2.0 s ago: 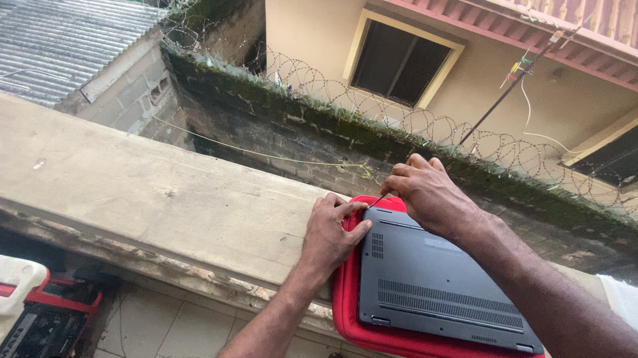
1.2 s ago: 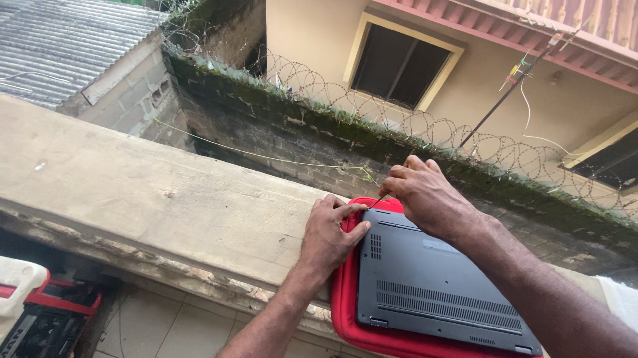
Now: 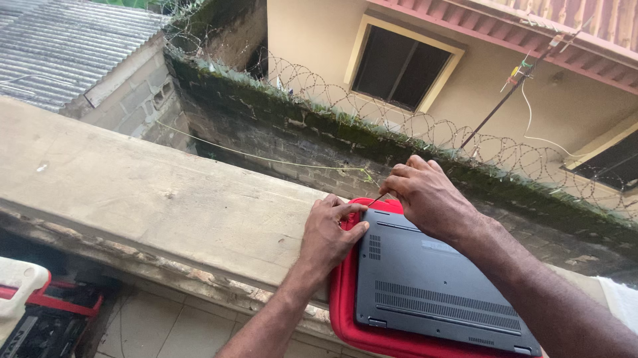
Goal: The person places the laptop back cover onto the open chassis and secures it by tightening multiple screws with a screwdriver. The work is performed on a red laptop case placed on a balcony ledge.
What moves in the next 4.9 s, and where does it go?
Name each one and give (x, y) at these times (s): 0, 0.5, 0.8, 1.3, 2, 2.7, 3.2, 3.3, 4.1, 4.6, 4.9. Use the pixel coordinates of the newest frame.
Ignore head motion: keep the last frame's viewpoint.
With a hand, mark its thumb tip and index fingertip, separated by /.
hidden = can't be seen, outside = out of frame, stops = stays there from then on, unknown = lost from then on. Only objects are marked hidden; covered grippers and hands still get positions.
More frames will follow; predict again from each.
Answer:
small thin screwdriver: (382, 196) (382, 199) (383, 199) (381, 199) (386, 192) (383, 188) (386, 193) (387, 195) (408, 190) (393, 197) (392, 198)
right hand: (394, 192)/(383, 196) (393, 195)/(382, 197) (391, 195)/(384, 198) (395, 193)/(384, 196) (397, 188)/(387, 191) (396, 185)/(385, 186) (402, 191)/(391, 189) (402, 192)/(393, 191) (409, 191)/(410, 185) (404, 197)/(395, 194) (396, 198)/(391, 196)

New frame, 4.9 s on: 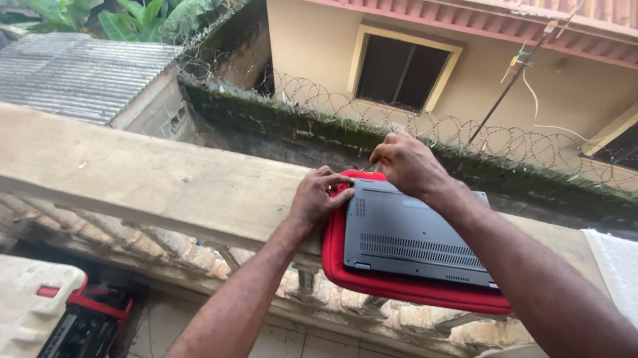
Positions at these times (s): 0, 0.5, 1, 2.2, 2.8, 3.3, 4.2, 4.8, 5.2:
small thin screwdriver: (374, 164) (367, 167) (364, 159) (358, 164) (361, 165) (366, 164) (340, 164) (368, 167) (366, 171)
left hand: (353, 192)/(350, 182) (353, 193)/(351, 182) (354, 192)/(350, 182) (351, 194)/(345, 181) (351, 193)/(345, 180) (351, 194)/(346, 179) (350, 192)/(339, 167) (342, 185)/(341, 181) (344, 179)/(343, 179)
right hand: (377, 163)/(373, 163) (377, 161)/(370, 165) (371, 160)/(364, 161) (350, 177)/(355, 177) (355, 178)/(360, 181) (369, 171)/(364, 162) (345, 180)/(347, 176) (369, 176)/(365, 165) (368, 178)/(360, 176)

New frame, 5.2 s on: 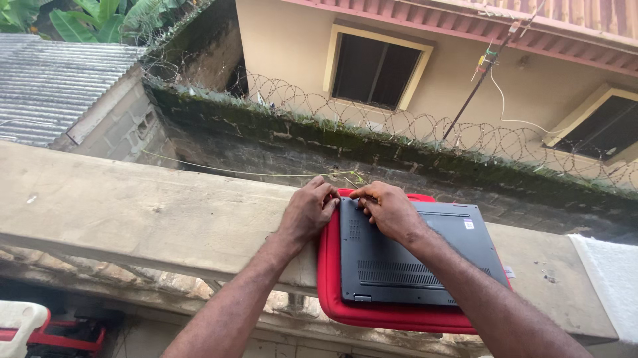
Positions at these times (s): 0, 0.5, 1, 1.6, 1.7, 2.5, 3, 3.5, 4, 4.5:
right hand: (361, 198)/(352, 195) (358, 194)/(350, 187) (360, 190)/(354, 188) (363, 190)/(359, 181) (365, 189)/(360, 178) (370, 188)/(358, 188) stops

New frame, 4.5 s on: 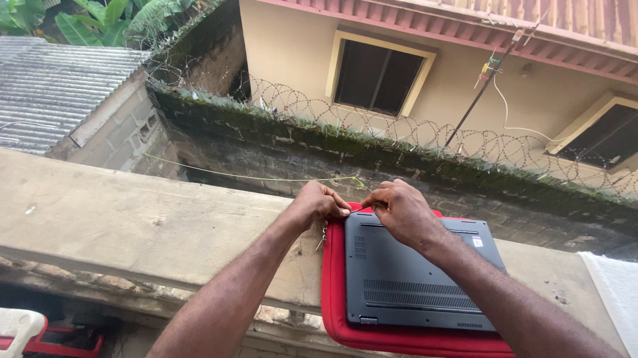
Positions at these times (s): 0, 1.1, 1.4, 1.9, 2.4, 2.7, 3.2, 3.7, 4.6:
small thin screwdriver: (364, 208) (361, 205) (360, 202) (355, 200) (353, 201) (355, 191) (359, 192) (358, 194) hidden
right hand: (375, 205)/(366, 207) (382, 203)/(362, 205) (376, 195)/(359, 202) (360, 198)/(357, 204) (353, 199)/(359, 202) (354, 182)/(348, 177) (347, 182)/(360, 178) (349, 181)/(355, 177) (336, 188)/(337, 172)

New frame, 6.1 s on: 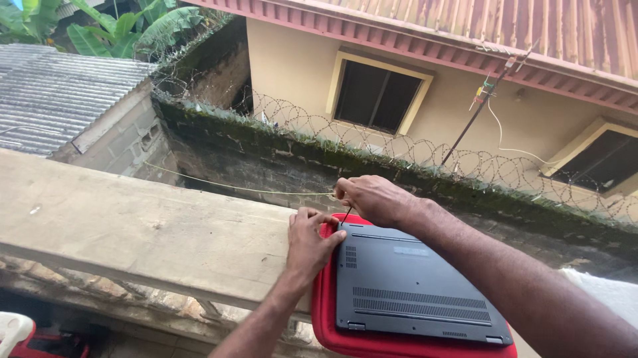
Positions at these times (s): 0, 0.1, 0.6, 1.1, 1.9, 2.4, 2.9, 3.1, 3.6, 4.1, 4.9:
small thin screwdriver: (350, 208) (348, 210) (343, 210) (342, 212) (344, 209) (340, 216) (342, 212) (340, 206) (481, 306) (541, 337) (503, 270)
left hand: (344, 236)/(335, 226) (344, 238)/(334, 226) (341, 237)/(332, 226) (341, 238)/(333, 225) (341, 236)/(334, 226) (342, 238)/(334, 227) (341, 238)/(333, 226) (339, 238)/(332, 223) (338, 237)/(334, 225) (346, 238)/(341, 227) (459, 263)/(451, 237)
right hand: (343, 205)/(345, 197) (340, 206)/(340, 195) (335, 206)/(335, 196) (340, 212)/(338, 196) (339, 203)/(340, 191) (337, 215)/(329, 202) (338, 206)/(332, 198) (341, 200)/(337, 191) (489, 315)/(486, 305) (544, 346)/(542, 335) (499, 275)/(491, 261)

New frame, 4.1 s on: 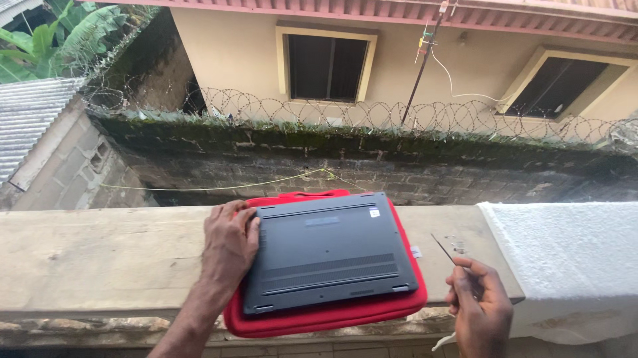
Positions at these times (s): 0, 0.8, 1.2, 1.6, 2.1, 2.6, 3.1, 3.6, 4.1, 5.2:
small thin screwdriver: (456, 265) (413, 211) (414, 199) (443, 199) (470, 224) (435, 222) (408, 217) (401, 218) (401, 219) (382, 197)
left hand: (256, 220)/(252, 210) (373, 215)/(365, 191) (373, 217)/(368, 194) (374, 215)/(366, 189) (383, 229)/(363, 189) (385, 239)/(379, 209) stops
right hand: (458, 272)/(457, 262) (409, 217)/(404, 205) (412, 204)/(405, 193) (441, 202)/(432, 193) (469, 228)/(468, 213) (440, 226)/(435, 219) (416, 219)/(409, 213) (411, 218)/(402, 216) (411, 219)/(402, 216) (387, 212)/(387, 203)

